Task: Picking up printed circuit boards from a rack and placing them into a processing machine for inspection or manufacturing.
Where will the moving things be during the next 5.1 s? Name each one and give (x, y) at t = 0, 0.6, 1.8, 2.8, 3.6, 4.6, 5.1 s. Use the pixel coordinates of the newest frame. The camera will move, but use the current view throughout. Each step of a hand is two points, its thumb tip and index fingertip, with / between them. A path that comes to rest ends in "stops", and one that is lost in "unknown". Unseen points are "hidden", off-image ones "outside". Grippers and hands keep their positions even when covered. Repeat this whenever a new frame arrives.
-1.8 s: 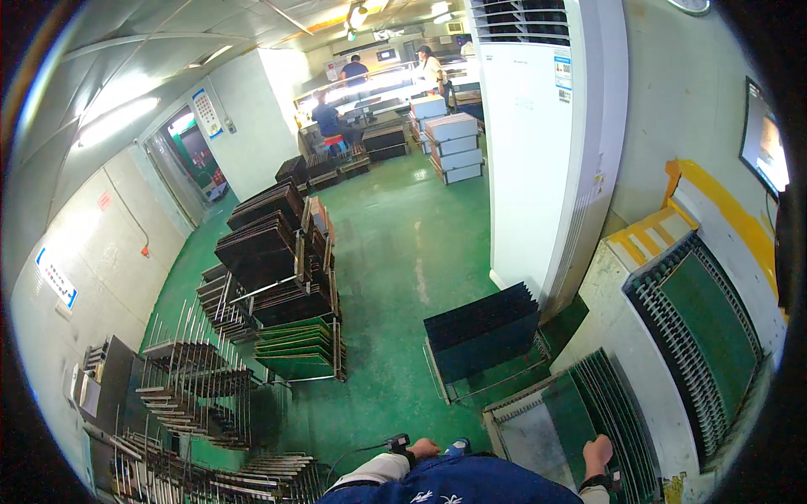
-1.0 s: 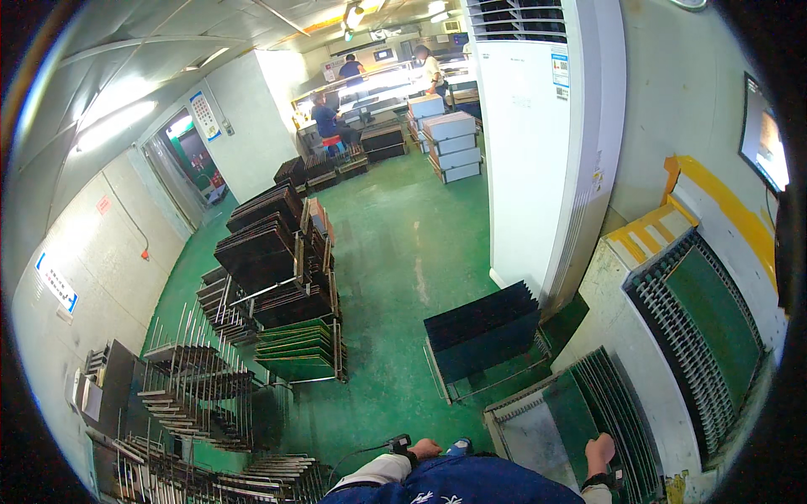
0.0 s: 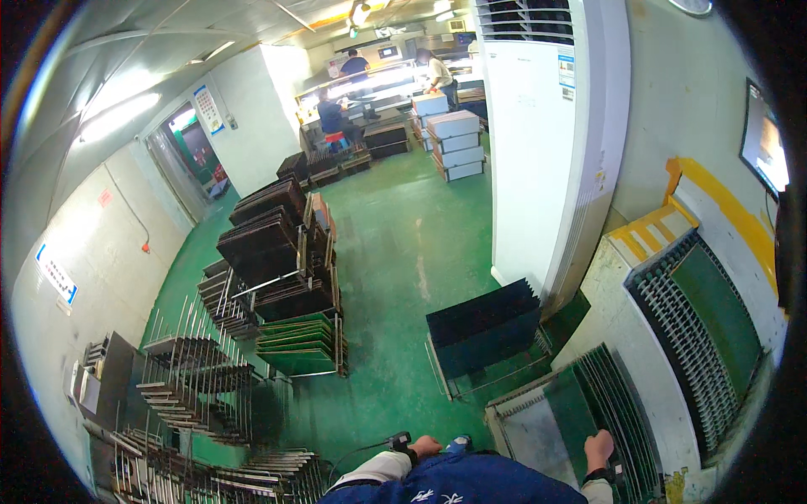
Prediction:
green circuit board: (574, 420) (606, 423) (721, 367) (727, 357) (728, 350) (709, 330) (709, 330)
green circuit board: hidden hidden (613, 428) (613, 428) (613, 428) (606, 425) (592, 431)
left hand: (440, 447)/(437, 449) (447, 447)/(442, 448) (437, 446)/(434, 446) (429, 440)/(424, 437) (431, 441)/(427, 440) (440, 443)/(436, 443) (435, 445)/(434, 445)
right hand: (594, 439)/(599, 439) (638, 443)/(646, 437) (680, 412)/(680, 411) (679, 393)/(666, 394) (681, 392)/(671, 393) (599, 432)/(606, 428) (591, 438)/(598, 433)

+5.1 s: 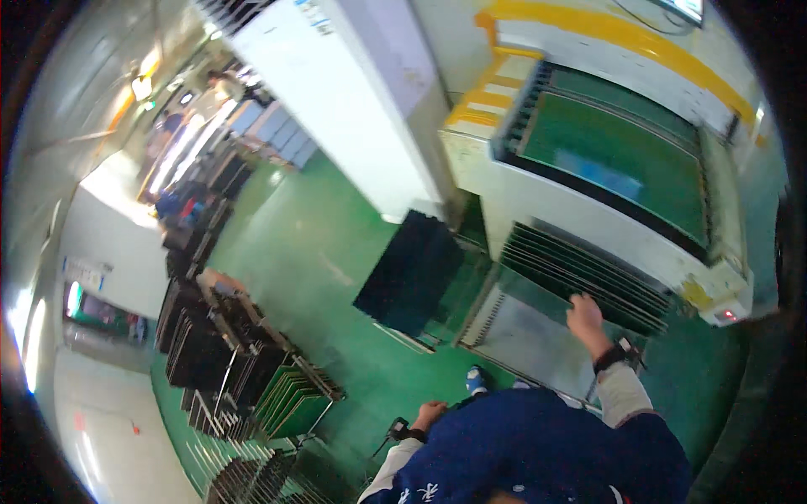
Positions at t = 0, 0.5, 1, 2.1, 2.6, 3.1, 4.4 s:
green circuit board: (565, 310) (546, 303) stops

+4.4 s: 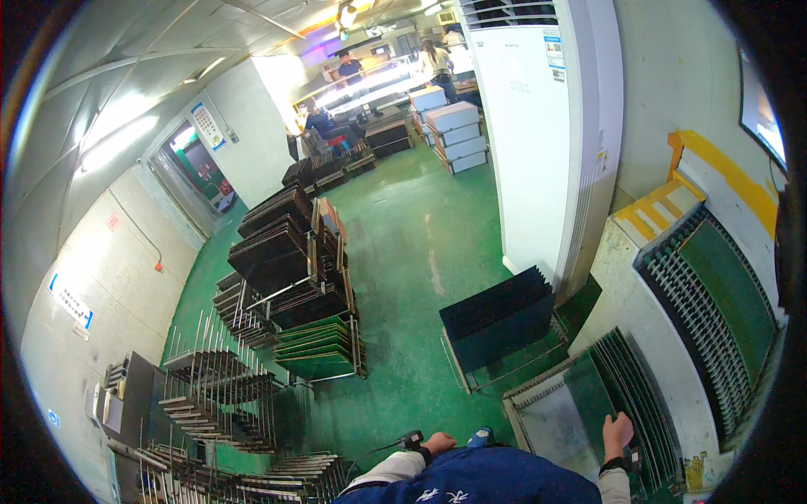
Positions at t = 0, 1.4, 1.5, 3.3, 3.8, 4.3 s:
green circuit board: (593, 407) (594, 405) (594, 405) (594, 405) (608, 406) (708, 345)
right hand: (611, 418)/(619, 419) (612, 418)/(621, 416) (612, 418)/(621, 416) (614, 416)/(623, 415) (640, 416)/(648, 414) (714, 412)/(722, 397)

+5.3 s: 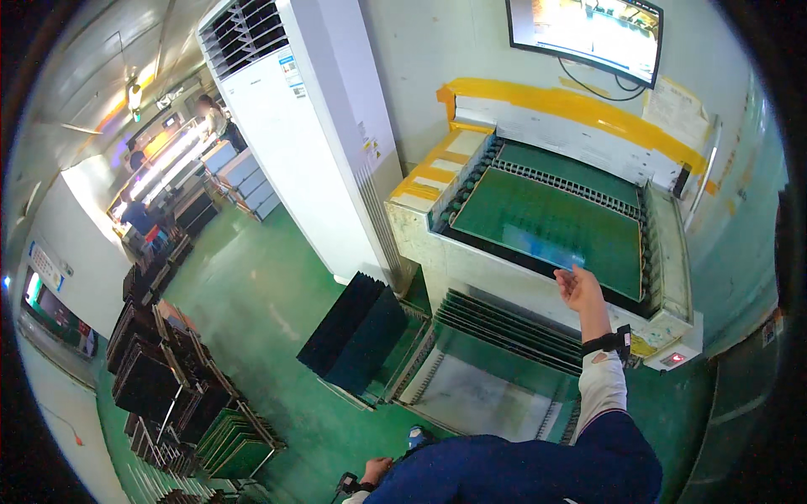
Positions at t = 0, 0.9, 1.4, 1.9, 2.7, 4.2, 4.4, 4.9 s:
green circuit board: (550, 231) (560, 199) stops
green circuit board: (504, 362) (496, 362) (483, 365) (485, 359) (487, 353) (533, 278) (543, 269) (556, 257)
left hand: (390, 459)/(390, 461) (392, 457)/(392, 459) (392, 456)/(391, 458) (388, 459)/(388, 461) (392, 458)/(391, 460) (385, 450)/(383, 451) (381, 450)/(379, 449) (379, 452)/(376, 451)
right hand: (575, 265)/(564, 271) (513, 357)/(516, 352) (511, 362)/(515, 356) (515, 355)/(518, 348) (529, 342)/(533, 331) (544, 325)/(538, 325) (549, 315)/(544, 316) (564, 297)/(559, 298)

